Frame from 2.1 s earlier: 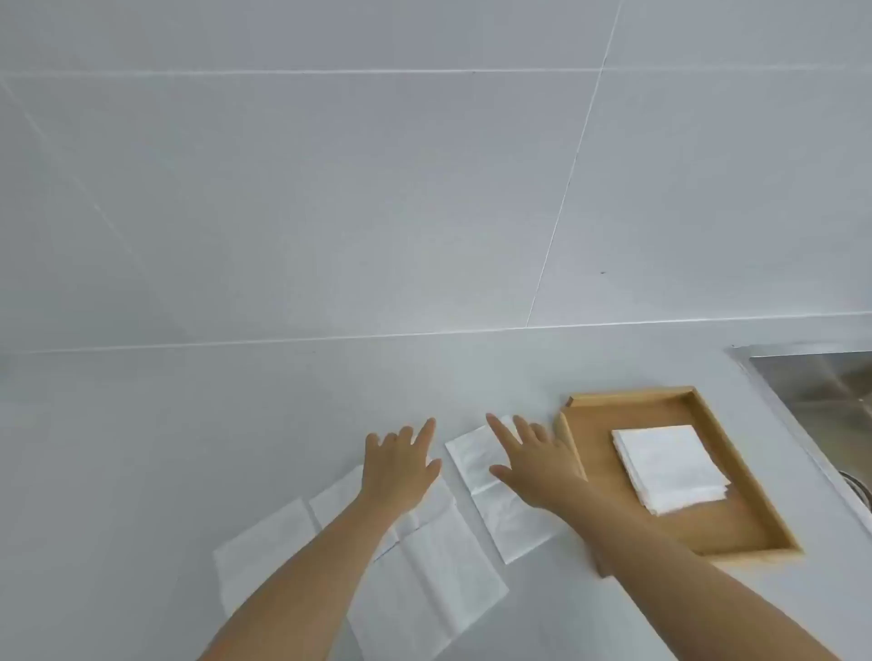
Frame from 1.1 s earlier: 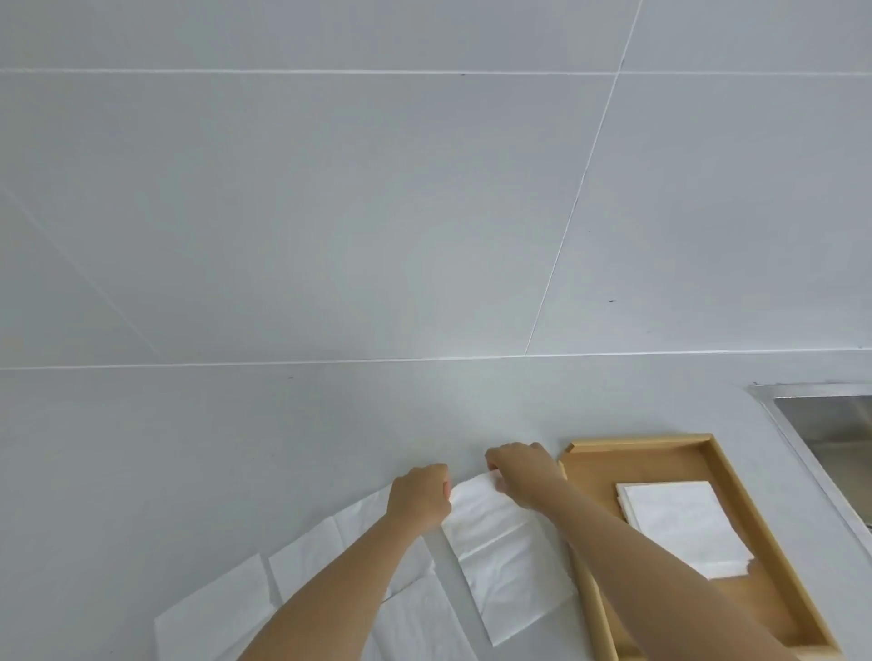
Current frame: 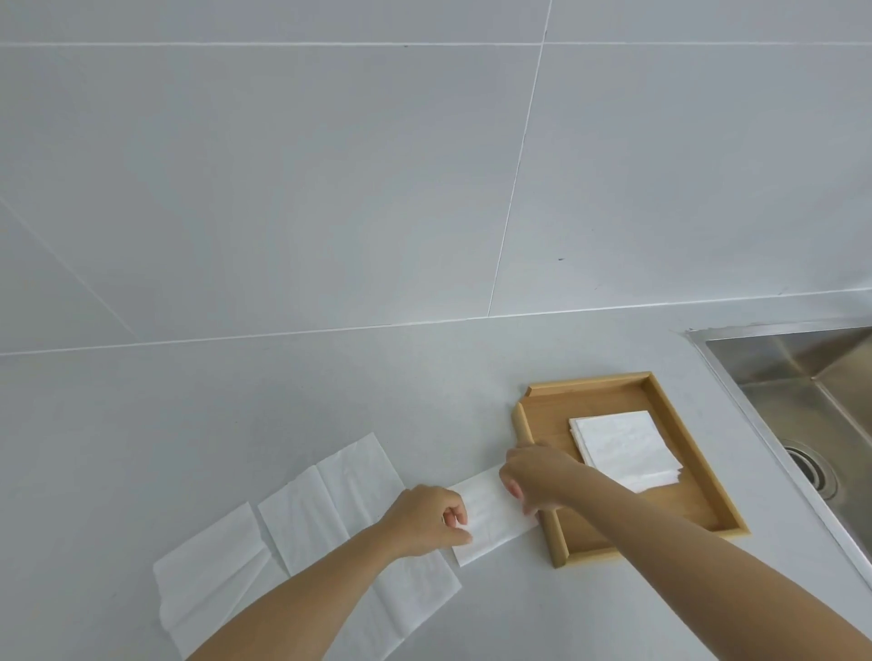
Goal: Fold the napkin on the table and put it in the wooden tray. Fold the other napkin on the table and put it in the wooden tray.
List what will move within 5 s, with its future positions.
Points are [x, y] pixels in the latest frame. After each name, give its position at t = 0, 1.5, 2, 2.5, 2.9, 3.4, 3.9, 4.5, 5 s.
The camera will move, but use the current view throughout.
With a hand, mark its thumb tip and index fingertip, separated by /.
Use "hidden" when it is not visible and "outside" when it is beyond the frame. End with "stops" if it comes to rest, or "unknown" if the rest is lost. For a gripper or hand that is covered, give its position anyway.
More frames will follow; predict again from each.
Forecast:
white paper napkin: [489, 512] [474, 458] [587, 430] [630, 447] [621, 451] stops
left hand: [467, 527]/[460, 519] [437, 433]/[433, 420] [535, 421]/[546, 419] [590, 441]/[589, 418] [581, 448]/[578, 422] [536, 441]/[520, 409] [334, 475]/[331, 438] [346, 451]/[379, 424] [357, 436]/[370, 440]
right hand: [521, 500]/[514, 483] [497, 436]/[506, 429] [612, 418]/[629, 414] [659, 441]/[644, 426] [652, 441]/[636, 424] [591, 435]/[570, 402] [396, 479]/[410, 430] [379, 488]/[399, 468] [392, 476]/[394, 470]

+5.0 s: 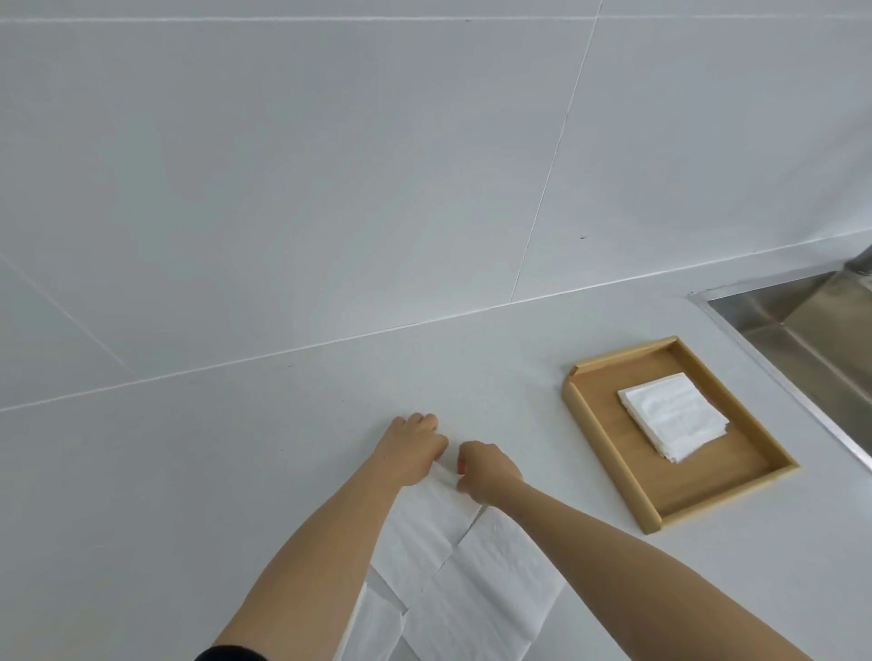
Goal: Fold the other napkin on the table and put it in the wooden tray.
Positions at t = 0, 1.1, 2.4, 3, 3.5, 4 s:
white paper napkin: [425, 519] [410, 491] [467, 423] [646, 390] [695, 406] [688, 411]
left hand: [419, 443]/[430, 445] [399, 494]/[387, 482] [431, 406]/[419, 383] [607, 394]/[593, 358] [644, 412]/[632, 374] [637, 425]/[627, 414]
right hand: [466, 478]/[464, 471] [421, 495]/[433, 485] [493, 418]/[504, 410] [665, 382]/[642, 368] [713, 389]/[679, 374] [711, 400]/[680, 385]

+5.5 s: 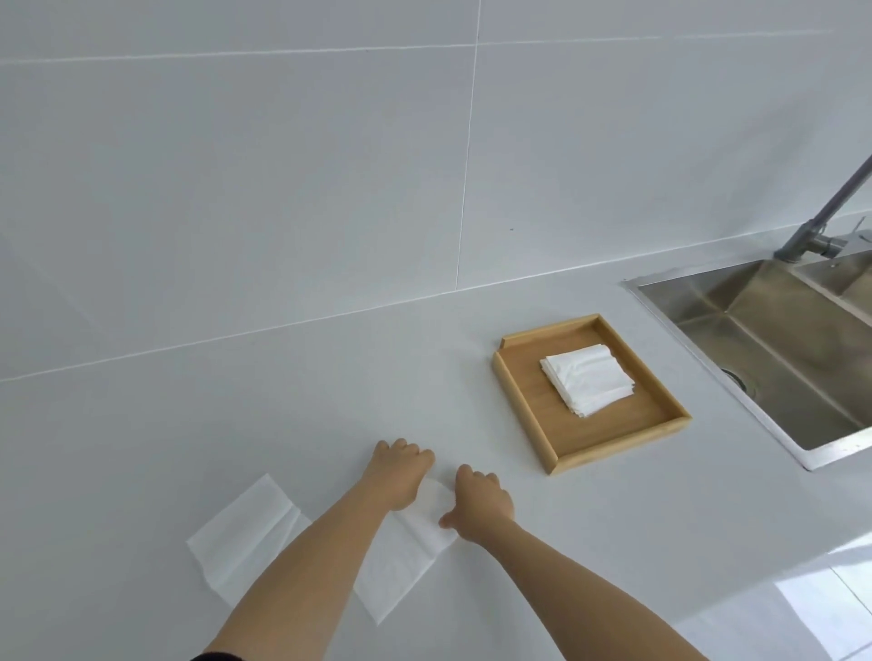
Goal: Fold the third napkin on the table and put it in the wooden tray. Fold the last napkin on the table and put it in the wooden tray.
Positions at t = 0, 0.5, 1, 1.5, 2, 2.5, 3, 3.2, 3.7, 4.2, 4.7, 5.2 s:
white paper napkin: [406, 545] [402, 512] [385, 533] [386, 530] [391, 533] [447, 437] [557, 374] [577, 376] [570, 386] [573, 379] stops
left hand: [405, 469]/[423, 455] [399, 438]/[404, 443] [356, 489]/[365, 487] [366, 497]/[381, 464] [364, 494]/[378, 480] [416, 418]/[418, 411] [531, 363]/[539, 359] [556, 366]/[554, 358] [559, 378]/[549, 358] [526, 377]/[513, 351] [352, 458]/[333, 420] [209, 544]/[193, 512]
right hand: [441, 515]/[458, 492] [461, 465]/[451, 465] [416, 512]/[413, 504] [407, 516]/[421, 476] [418, 520]/[422, 510] [472, 419]/[481, 413] [590, 353]/[596, 342] [614, 353]/[604, 349] [610, 370]/[593, 355] [569, 365]/[553, 344] [402, 437]/[394, 397] [277, 491]/[271, 457]

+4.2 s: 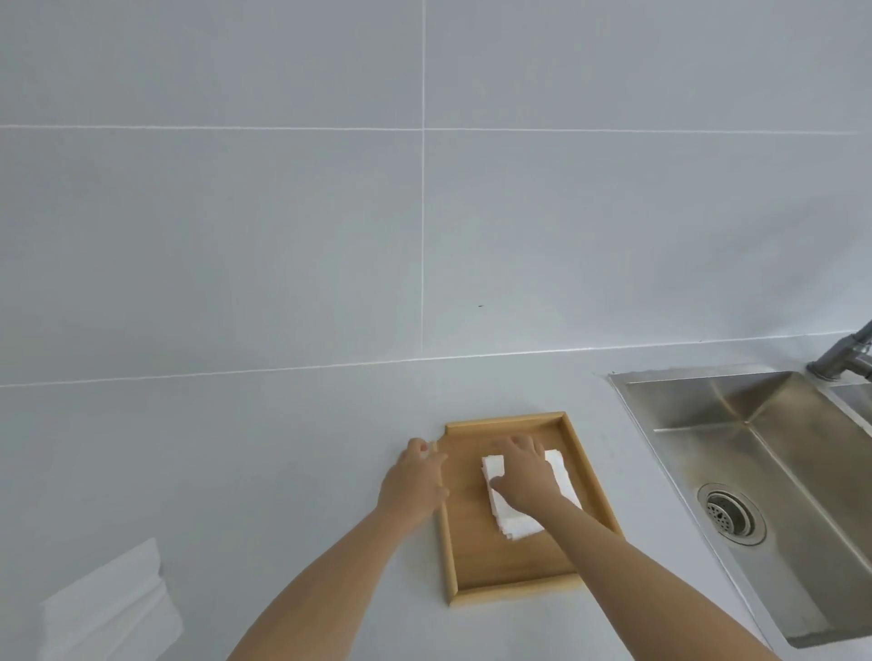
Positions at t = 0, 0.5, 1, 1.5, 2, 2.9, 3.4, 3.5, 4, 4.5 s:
white paper napkin: [112, 608] [112, 608] [112, 608] [130, 631] [100, 623] [128, 647] [136, 578] [165, 544] [382, 469] [521, 478]
left hand: [444, 482]/[442, 446] [220, 547]/[220, 496] [51, 616]/[57, 571] [65, 602]/[71, 583] [33, 600]/[50, 594] [90, 657]/[75, 623] [78, 590]/[79, 582] [111, 550]/[114, 536] [341, 469]/[353, 445] [488, 484]/[487, 452]
right hand: [499, 475]/[491, 444] [281, 532]/[293, 480] [139, 567]/[155, 522] [141, 559]/[153, 542] [138, 548]/[119, 556] [146, 622]/[152, 578] [178, 547]/[174, 543] [207, 514]/[208, 505] [420, 461]/[410, 452] [567, 480]/[544, 453]

